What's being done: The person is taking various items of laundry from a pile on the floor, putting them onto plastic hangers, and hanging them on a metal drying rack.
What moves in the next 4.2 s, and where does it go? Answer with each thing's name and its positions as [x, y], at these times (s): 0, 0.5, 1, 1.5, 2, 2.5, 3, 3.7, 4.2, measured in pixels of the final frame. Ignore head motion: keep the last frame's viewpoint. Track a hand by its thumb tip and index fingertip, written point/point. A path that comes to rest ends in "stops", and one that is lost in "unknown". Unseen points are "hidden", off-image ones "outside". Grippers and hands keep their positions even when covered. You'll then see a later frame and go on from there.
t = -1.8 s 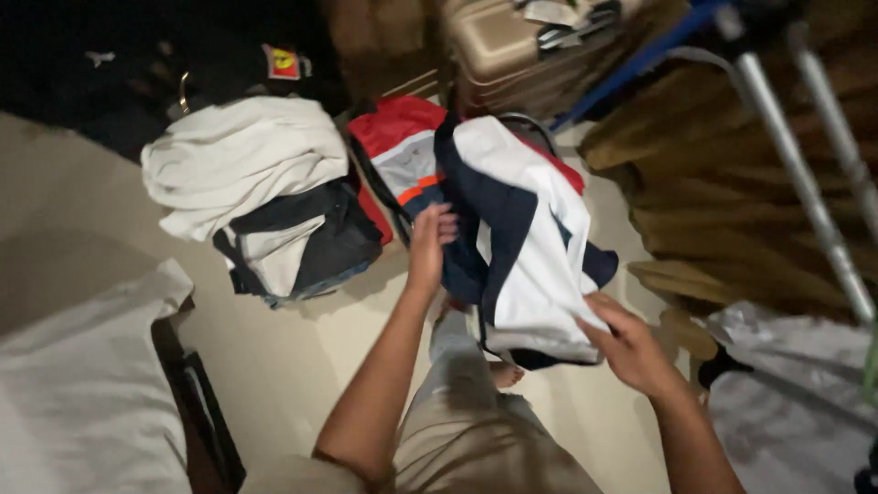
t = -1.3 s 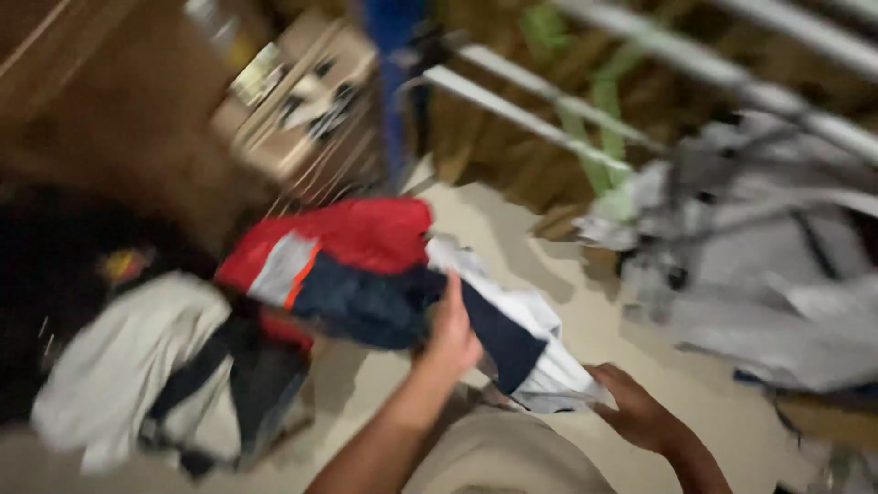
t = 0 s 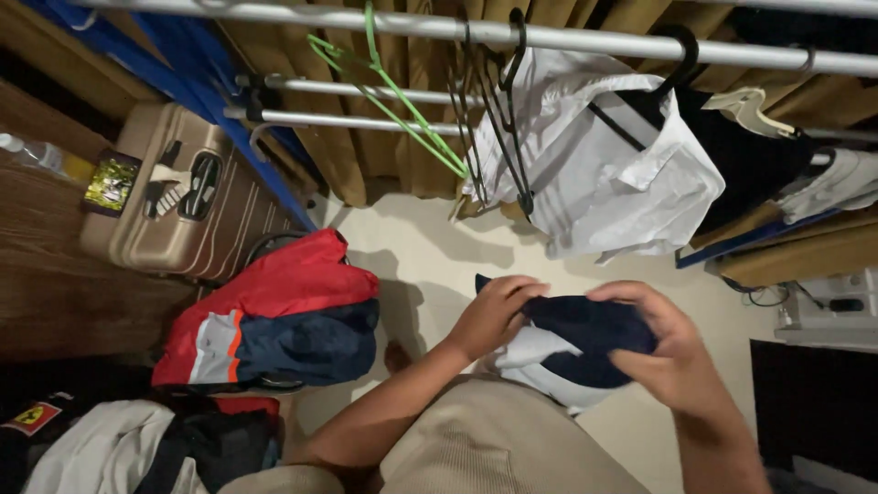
white and navy jacket: [569, 343] [560, 351] [470, 323] [443, 304] [460, 300] [490, 303] [502, 297] [494, 286] [495, 285]
black plastic hanger: [513, 130] [513, 130] [513, 119] [552, 127] [640, 378] [537, 329] [570, 325] [579, 328] [571, 310]
left hand: [520, 313]/[546, 291] [498, 315]/[516, 306] [482, 321]/[471, 306] [438, 270]/[420, 262] [465, 259]/[450, 255] [528, 264]/[508, 273] [597, 296]/[581, 310] [588, 346]/[592, 327] [529, 300]/[556, 270]
right hand: [615, 355]/[594, 299] [664, 395]/[636, 366] [505, 142]/[533, 118] [541, 177]/[551, 137] [682, 412]/[663, 420] [555, 352]/[540, 350] [559, 340]/[555, 355] [557, 344]/[548, 347] [579, 319]/[550, 307]

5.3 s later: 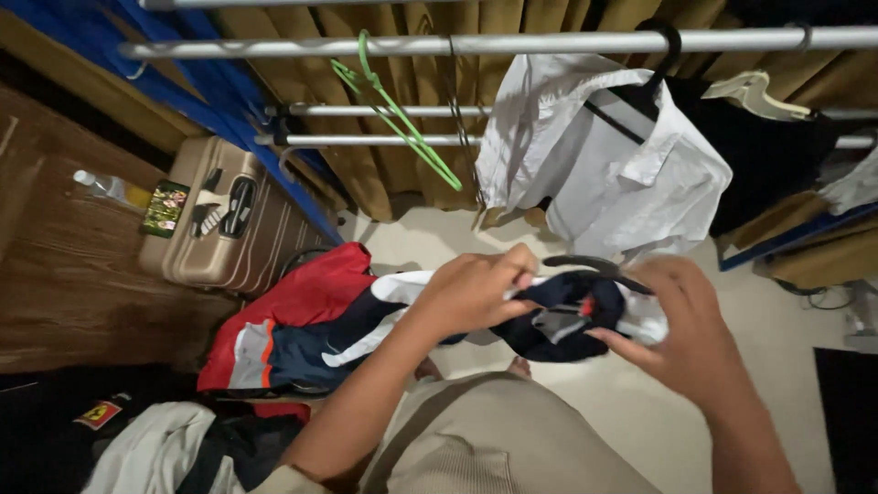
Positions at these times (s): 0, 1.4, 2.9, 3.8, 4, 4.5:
white and navy jacket: [528, 309] [661, 343] [548, 181] [559, 182] stops
red and navy jacket: [295, 329] [295, 329] [295, 329] [295, 329] [301, 337] [275, 339]
black plastic hanger: [583, 295] [674, 270] [547, 108] hidden hidden hidden
left hand: [528, 306]/[517, 281] [592, 269]/[566, 216] [554, 191]/[527, 166] [333, 377]/[342, 376] [310, 374]/[307, 381] [275, 364]/[266, 365]
right hand: [598, 333]/[627, 296] [718, 326]/[719, 305] [564, 144]/[583, 148] [509, 360]/[514, 363] [427, 337]/[428, 329] [266, 361]/[256, 353]

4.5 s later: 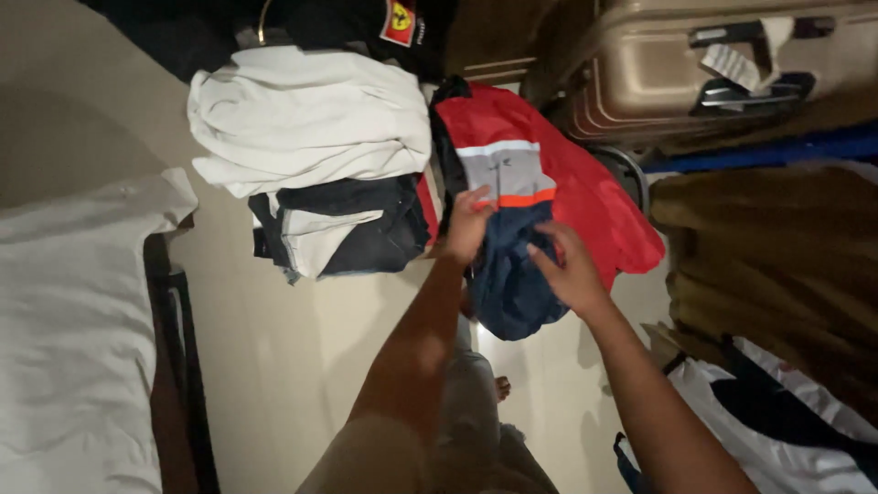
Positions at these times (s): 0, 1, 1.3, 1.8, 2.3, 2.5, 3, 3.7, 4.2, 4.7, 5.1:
red and navy jacket: [535, 206] [582, 276] [649, 376] outside outside outside outside outside outside outside outside
left hand: [497, 207]/[489, 188] [565, 273]/[575, 251] [574, 308]/[608, 289] outside outside outside outside outside outside outside outside
right hand: [531, 251]/[536, 228] [644, 328]/[638, 319] [698, 476]/[694, 469] outside outside outside outside outside outside outside outside

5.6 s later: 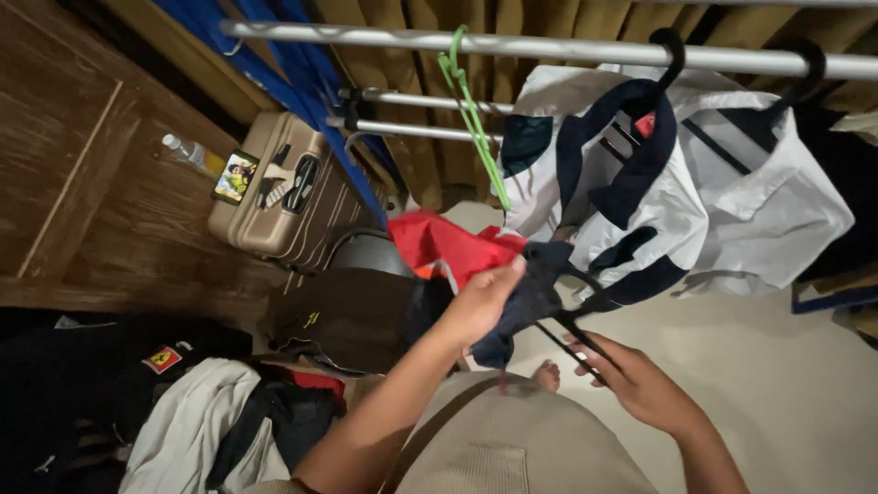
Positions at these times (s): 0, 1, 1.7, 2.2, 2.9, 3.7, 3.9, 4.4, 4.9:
red and navy jacket: [480, 281] [480, 279] [489, 289] [518, 321] [552, 323] [653, 352] [688, 364] [630, 302] [544, 189]
black plastic hanger: [565, 322] [564, 320] [513, 271] [493, 286] [547, 296] [722, 356] [760, 358] [652, 251] [584, 106]
green plastic hanger: [473, 121] [473, 121] [473, 121] [473, 121] [473, 121] [473, 121] [473, 121] [473, 121] [443, 106]
left hand: [526, 266]/[532, 277] [519, 302]/[525, 292] [485, 289]/[480, 275] [474, 297]/[481, 294] [536, 314]/[521, 309] [478, 296]/[485, 292] [482, 316]/[490, 313] [519, 182]/[517, 157] [475, 174]/[468, 161]
right hand: [587, 353]/[564, 336] [598, 335]/[559, 320] [604, 301]/[610, 309] [644, 355]/[640, 370] [619, 334]/[644, 317] [757, 381]/[743, 384] [792, 390]/[780, 395] [677, 298]/[677, 314] [590, 166]/[585, 159]

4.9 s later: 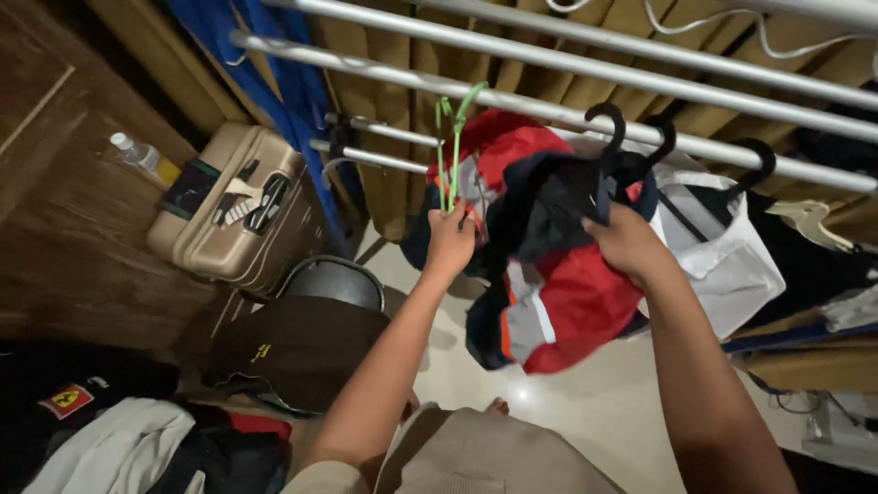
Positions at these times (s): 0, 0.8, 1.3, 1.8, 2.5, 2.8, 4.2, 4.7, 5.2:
red and navy jacket: [542, 240] [512, 214] [520, 212] stops
dark brown jacket: [299, 354] [299, 354] [299, 354] [299, 354] [284, 355] [282, 361] [482, 363] [514, 371] [424, 364]
black plastic hanger: [590, 172] [558, 164] stops
green plastic hanger: [450, 151] [447, 155] [468, 165] [468, 165] [468, 165] [468, 165] [468, 165] [468, 165] [467, 151]
left hand: [473, 218]/[463, 205] [490, 247]/[493, 221] [496, 318]/[506, 313] [442, 328]/[448, 321] [267, 363]/[257, 396] [276, 361]/[257, 375] [404, 348]/[419, 340] [429, 304]/[383, 339] [437, 307]/[445, 303]
right hand: [587, 225]/[581, 217] [560, 224]/[578, 236] [515, 375]/[507, 369] [410, 399]/[416, 402] [326, 351]/[327, 356] [264, 350]/[268, 346] [517, 375]/[511, 360] [594, 407]/[591, 399] [479, 206]/[495, 177]

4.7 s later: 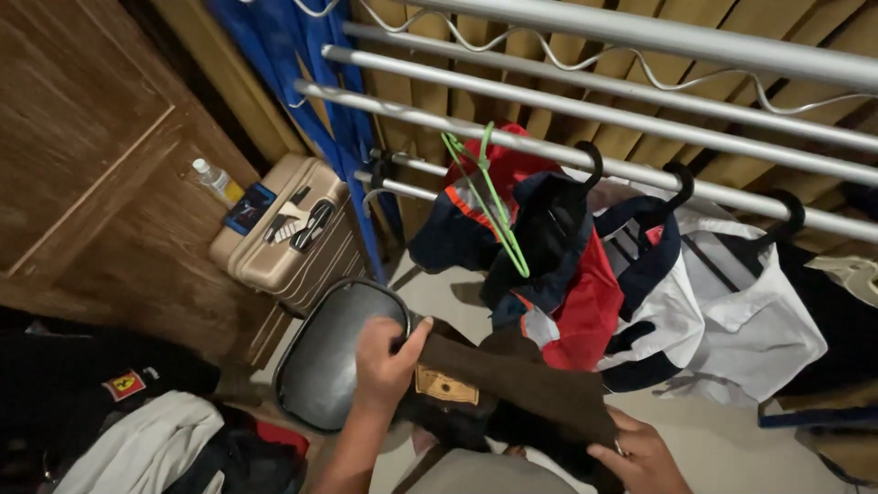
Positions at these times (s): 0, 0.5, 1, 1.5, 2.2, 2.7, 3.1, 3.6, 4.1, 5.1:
dark brown jacket: [508, 398] [417, 377] [372, 340] [408, 343] [466, 354] [415, 349] [435, 345] [460, 330] [464, 363] [491, 350]
green plastic hanger: [487, 199] [484, 185] [494, 185] [560, 393] [508, 360] [521, 361] [505, 352] [527, 283] [456, 306] [522, 286]
left hand: [427, 322]/[381, 350] [429, 323]/[437, 320] [385, 281]/[371, 284] [413, 277]/[394, 282] [506, 313]/[494, 328] [504, 348]/[498, 308] [485, 323]/[487, 291] [508, 313]/[478, 301] [460, 332]/[441, 308] [466, 351]/[449, 325]
right hand: [591, 447]/[590, 438] [489, 236]/[507, 210] [509, 230]/[504, 217] [615, 440]/[595, 446] [530, 400]/[519, 401] [526, 381]/[509, 380] [525, 354]/[525, 339] [546, 318]/[544, 311] [520, 380]/[561, 336] [530, 322]/[531, 324]

